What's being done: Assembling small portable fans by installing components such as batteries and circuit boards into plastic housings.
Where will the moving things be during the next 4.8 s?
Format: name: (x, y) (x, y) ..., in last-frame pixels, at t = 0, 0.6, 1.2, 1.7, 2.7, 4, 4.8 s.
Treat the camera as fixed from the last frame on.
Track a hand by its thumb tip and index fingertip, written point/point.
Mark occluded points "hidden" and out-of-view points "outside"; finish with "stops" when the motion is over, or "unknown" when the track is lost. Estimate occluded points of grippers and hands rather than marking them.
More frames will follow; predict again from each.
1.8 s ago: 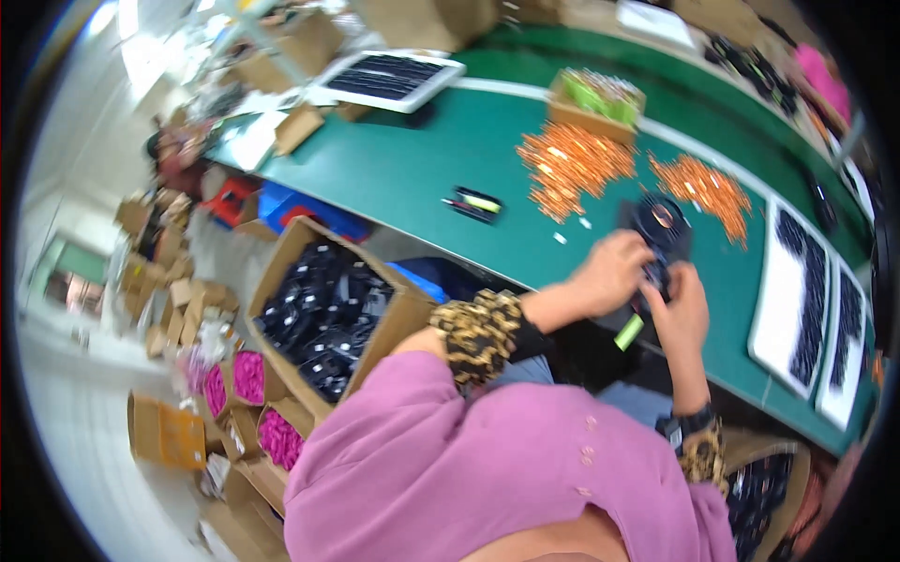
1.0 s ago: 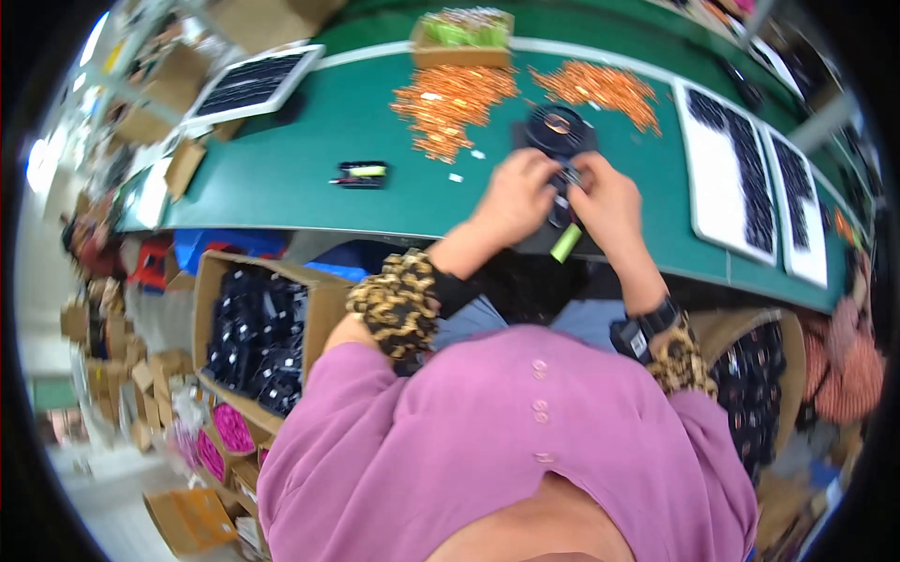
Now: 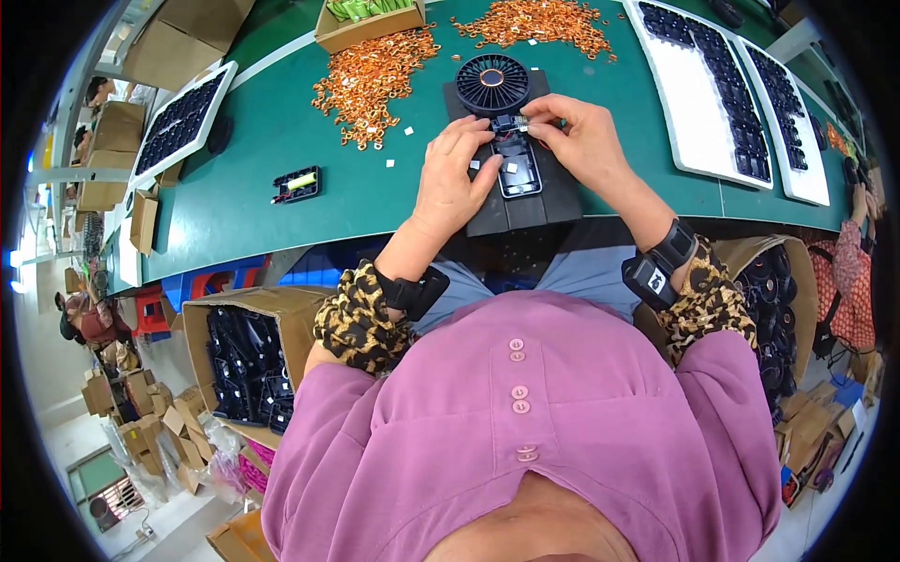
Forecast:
green battery: hidden hidden hidden hidden (564, 145) (522, 158) (513, 158)
left hand: (496, 162)/(491, 138) (496, 163)/(489, 139) (494, 146)/(489, 131) (497, 135)/(496, 133) (491, 138)/(503, 121) (502, 146)/(507, 141) (495, 147)/(500, 141)
right hand: (535, 129)/(527, 115) (519, 130)/(515, 118) (518, 129)/(515, 118) (526, 128)/(527, 122) (571, 129)/(572, 114) (529, 161)/(531, 160) (520, 186)/(514, 160)

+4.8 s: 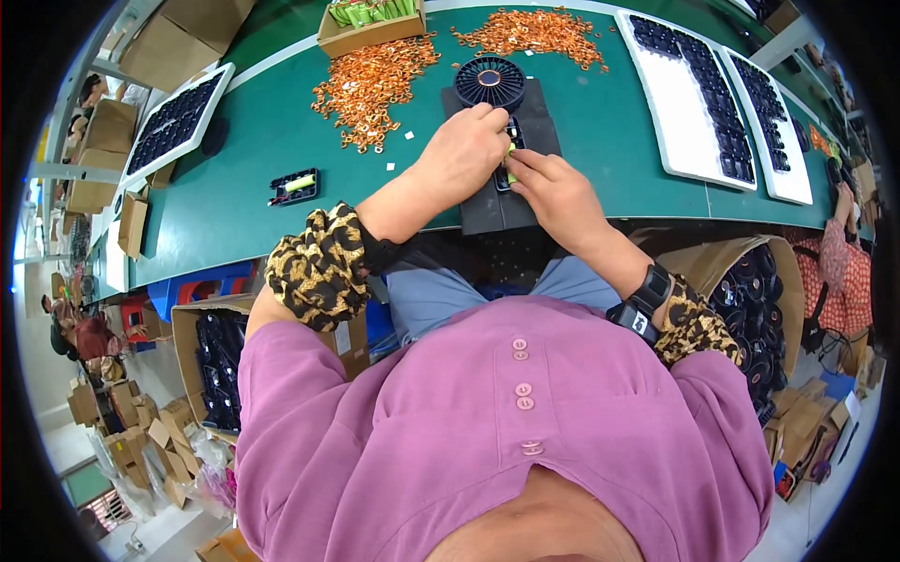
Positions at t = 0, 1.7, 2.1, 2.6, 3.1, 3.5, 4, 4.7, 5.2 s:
left hand: (493, 152)/(498, 147) (470, 186)/(494, 169) (457, 154)/(466, 140) (406, 99)/(404, 98) (408, 103)/(412, 95) (404, 104)/(405, 96) (451, 128)/(447, 122) (474, 133)/(466, 131) (479, 135)/(473, 129)
right hand: (517, 189)/(512, 164) (549, 117)/(548, 101) (582, 66)/(583, 63) (597, 84)/(592, 77) (548, 116)/(546, 113) (542, 127)/(540, 122) (551, 122)/(546, 117) (551, 123)/(555, 120) (519, 127)/(525, 129)

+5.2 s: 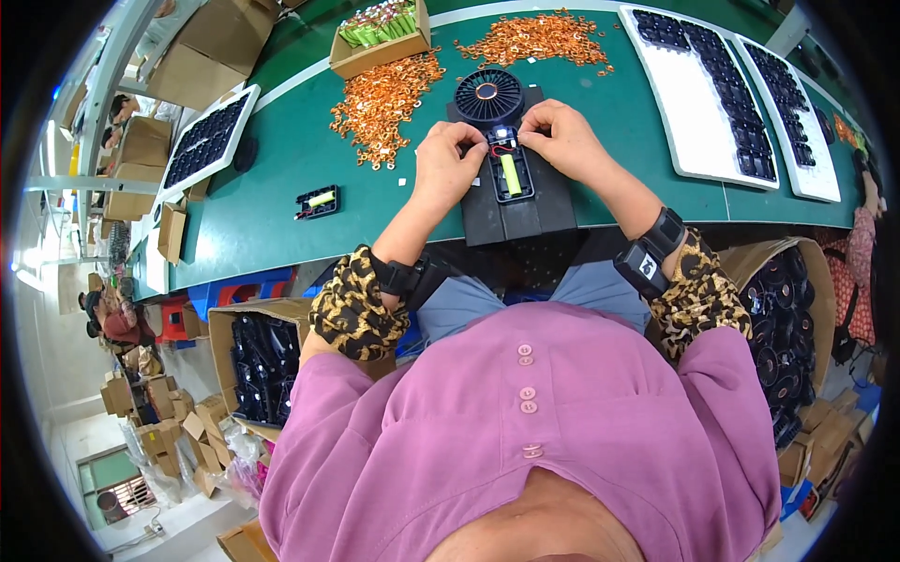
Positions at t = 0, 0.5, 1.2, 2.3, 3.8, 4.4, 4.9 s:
dark blue handheld fan: (496, 121) (496, 121) (496, 121) (496, 121) (500, 163) (502, 115) (572, 1)
dark blue handle cover: hidden hidden hidden (528, 143) (511, 174) (526, 164) outside
left hand: (484, 147)/(479, 142) (486, 144)/(481, 138) (607, 22)/(592, 18) (487, 109)/(484, 94) (480, 120)/(486, 91) (529, 208)/(524, 127) (438, 186)/(416, 151)
right hand: (522, 137)/(529, 138) (526, 133)/(532, 134) (542, 112)/(544, 110) (556, 125)/(532, 125) (485, 123)/(476, 89) (494, 65)/(515, 45) outside/(601, 2)

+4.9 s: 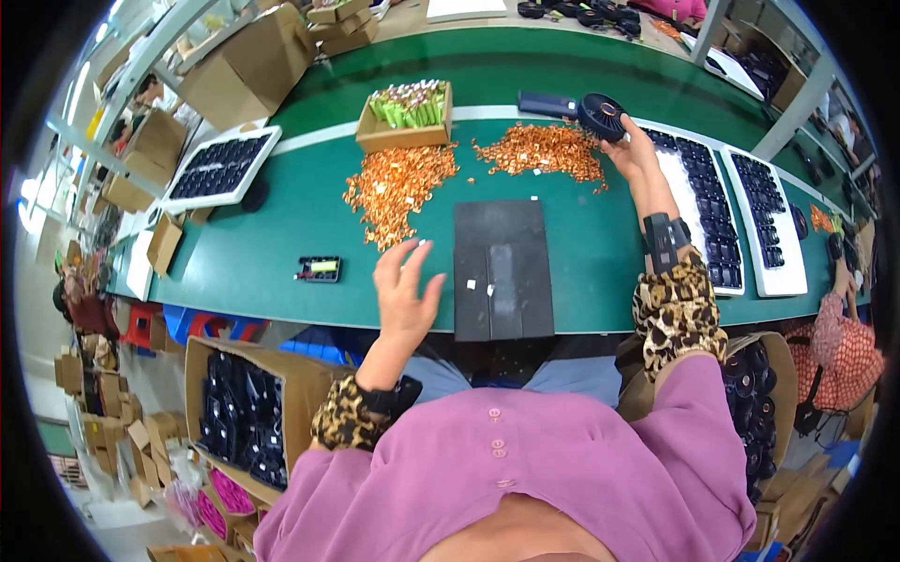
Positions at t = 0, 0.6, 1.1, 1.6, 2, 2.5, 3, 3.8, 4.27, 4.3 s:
dark blue handheld fan: (586, 112) (569, 66) stops
dark blue handle cover: (547, 104) (597, 62) stops
round dark fan head: hidden hidden hidden hidden hidden hidden (747, 394) (483, 176) (442, 218) (446, 219)
round dark fan head: hidden hidden hidden hidden hidden hidden (706, 410) (434, 252) hidden hidden
round dark fan head: hidden hidden hidden hidden (709, 427) (716, 434) (738, 438) (617, 266) hidden hidden
left hand: (440, 278)/(429, 244) (400, 294)/(392, 273) (387, 271)/(380, 249) (651, 368)/(674, 353) (696, 407)/(713, 398) (674, 406)/(702, 400) (732, 403)/(734, 393) (464, 204)/(457, 205) (430, 255)/(432, 253) (432, 255)/(434, 249)
right hand: (620, 114)/(613, 116) (574, 73)/(580, 78) (762, 338)/(770, 322) (696, 423)/(722, 401) (692, 438)/(714, 413) (699, 444)/(720, 426) (730, 446)/(747, 425) (627, 260)/(624, 232) (475, 114)/(485, 101) (469, 112)/(481, 99)

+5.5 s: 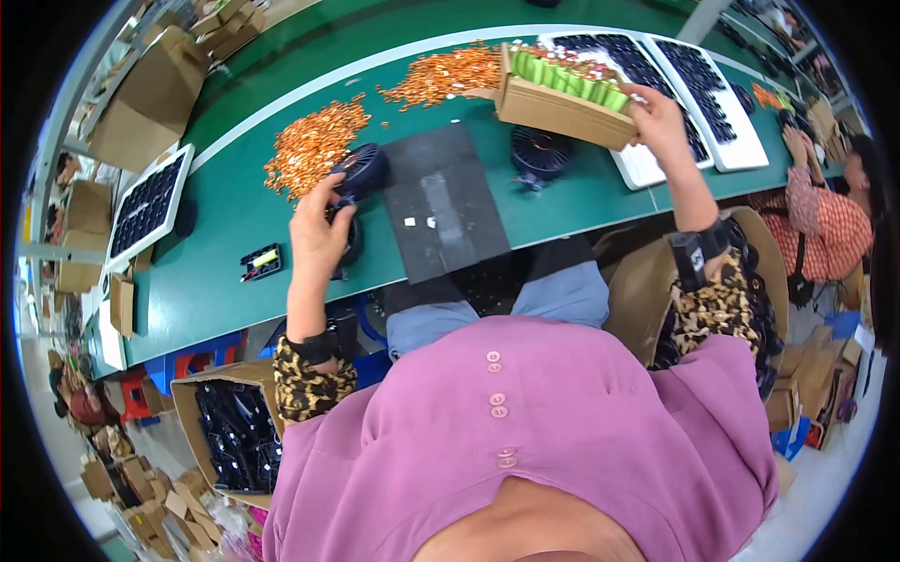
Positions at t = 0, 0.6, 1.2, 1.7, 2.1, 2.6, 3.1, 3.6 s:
cardboard box of green batteries: (565, 96) (600, 84) (608, 90) (636, 107) (623, 131) stops
round dark fan head: (360, 170) (365, 132) (423, 156) (423, 156) (423, 156) (423, 156) (419, 158) (416, 156)
green battery: hidden hidden hidden hidden hidden hidden (531, 138) (465, 209)
left hand: (352, 209)/(342, 177) (343, 151)/(338, 135) (477, 141)/(469, 108) (572, 56)/(581, 62) (491, 50)/(498, 32) (382, 244)/(403, 214) (423, 192)/(423, 162) (415, 184)/(412, 157)
right hand: (632, 103)/(620, 88) (661, 103)/(652, 86) (672, 103)/(661, 90) (694, 131)/(685, 116) (677, 161)/(677, 149) (691, 100)/(686, 81) (557, 105)/(541, 88) (457, 180)/(442, 180)

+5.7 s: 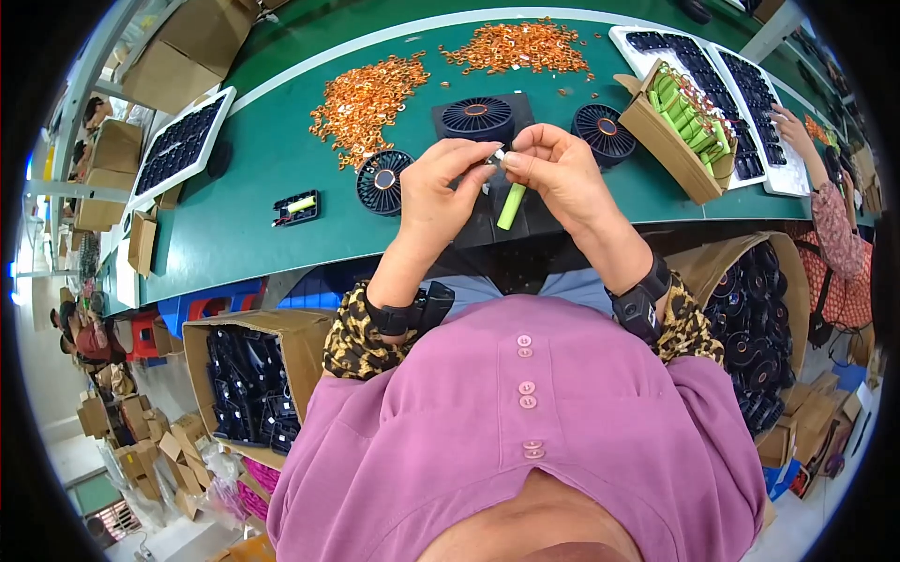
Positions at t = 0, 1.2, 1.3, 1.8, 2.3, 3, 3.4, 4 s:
round dark fan head: (477, 119) (230, 183) (231, 210) stops
round dark fan head: (384, 183) (384, 183) (384, 183) (384, 183) (384, 183) (384, 183) (381, 159) (393, 158)
green battery: (510, 207) hidden hidden (236, 187) stops
small white plastic piece: hidden (380, 180) (385, 187) hidden hidden (466, 154) (451, 164) (459, 158)
left hand: (488, 167)/(494, 145) (238, 185)/(230, 164) (238, 210)/(235, 185) (268, 216)/(271, 212) (445, 137)/(444, 128) (421, 207)/(434, 192) (425, 194)/(426, 170) (418, 176)/(429, 161)
right hand: (507, 158)/(511, 146) (383, 177)/(374, 170) (398, 183)/(390, 180) (436, 155)/(426, 153) (457, 145)/(452, 123) (475, 159)/(473, 152) (460, 168)/(459, 163) (465, 162)/(466, 159)

